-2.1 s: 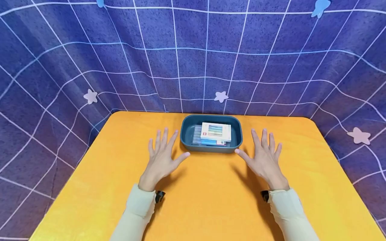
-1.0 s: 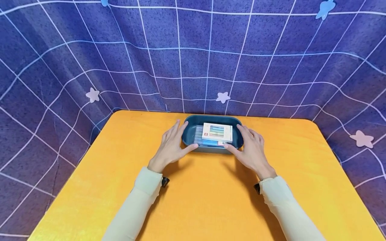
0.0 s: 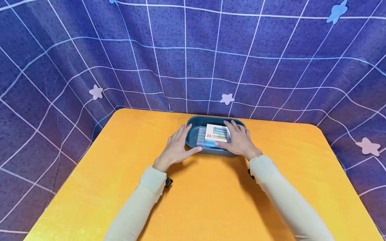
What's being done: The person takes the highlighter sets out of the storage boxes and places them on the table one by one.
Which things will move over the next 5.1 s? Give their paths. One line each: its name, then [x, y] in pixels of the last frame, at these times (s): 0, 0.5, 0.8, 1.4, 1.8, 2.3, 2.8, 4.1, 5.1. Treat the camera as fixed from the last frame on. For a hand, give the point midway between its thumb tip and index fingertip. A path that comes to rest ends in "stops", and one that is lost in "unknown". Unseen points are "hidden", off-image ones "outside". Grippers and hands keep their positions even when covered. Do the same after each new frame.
white cardboard box of pastel highlighters: [220, 134] [220, 134] [220, 134] [219, 135] [219, 132] [223, 132] [232, 134] [252, 149] [263, 165]
right hand: [216, 131] [216, 132] [217, 133] [216, 135] [217, 134] [221, 133] [229, 136] [250, 147] [262, 160]

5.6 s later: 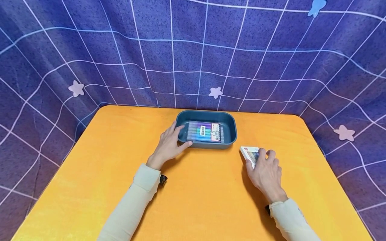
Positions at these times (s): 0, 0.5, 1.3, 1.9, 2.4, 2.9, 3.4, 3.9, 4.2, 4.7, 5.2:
right hand: [251, 155] [248, 161] [245, 163] [243, 157] [231, 139] [223, 133] [215, 130] [209, 129] [204, 129] [203, 130] [202, 131]

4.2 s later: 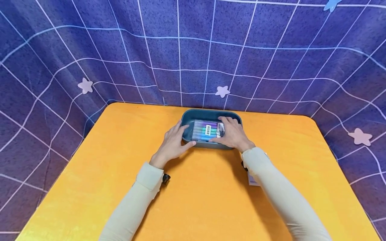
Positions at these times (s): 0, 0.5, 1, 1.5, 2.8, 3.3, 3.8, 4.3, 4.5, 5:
clear pack of blue and purple highlighters: [210, 131] [211, 131] [211, 131] [210, 131] [213, 125] [217, 124] [220, 126] [224, 133] [226, 137] [229, 146]
right hand: [210, 129] [208, 130] [207, 130] [207, 130] [209, 127] [213, 124] [216, 127] [220, 132] [221, 137] [223, 147]

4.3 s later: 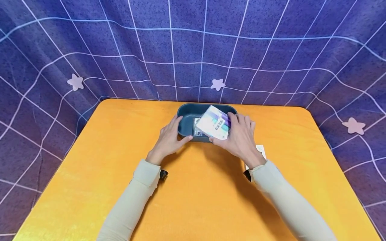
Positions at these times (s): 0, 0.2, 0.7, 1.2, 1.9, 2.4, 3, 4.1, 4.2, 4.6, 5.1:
clear pack of blue and purple highlighters: [220, 127] [222, 131] [225, 140] [227, 153] [232, 162] [232, 159] [230, 160] stops
right hand: [216, 127] [217, 131] [219, 142] [223, 154] [226, 160] [224, 154] [220, 155] [218, 160] stops

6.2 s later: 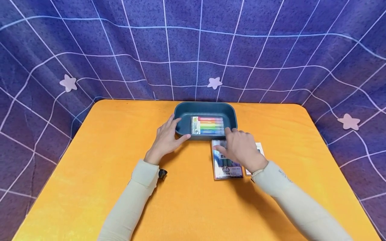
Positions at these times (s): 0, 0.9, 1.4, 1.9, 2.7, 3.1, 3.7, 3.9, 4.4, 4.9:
right hand: [218, 143] [209, 122] [202, 121] [198, 122] [197, 124] [196, 124] [196, 124] [196, 124] [195, 124] [196, 120]

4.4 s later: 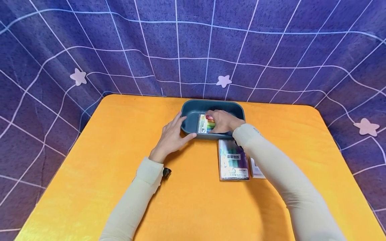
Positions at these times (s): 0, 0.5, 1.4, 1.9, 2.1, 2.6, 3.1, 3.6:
clear pack of rainbow highlighters: [214, 125] [214, 122] [215, 116] [209, 129] [208, 134] [204, 153] [200, 164] [202, 167]
right hand: [202, 123] [204, 119] [202, 109] [195, 116] [192, 123] [191, 138] [186, 147] [191, 152]

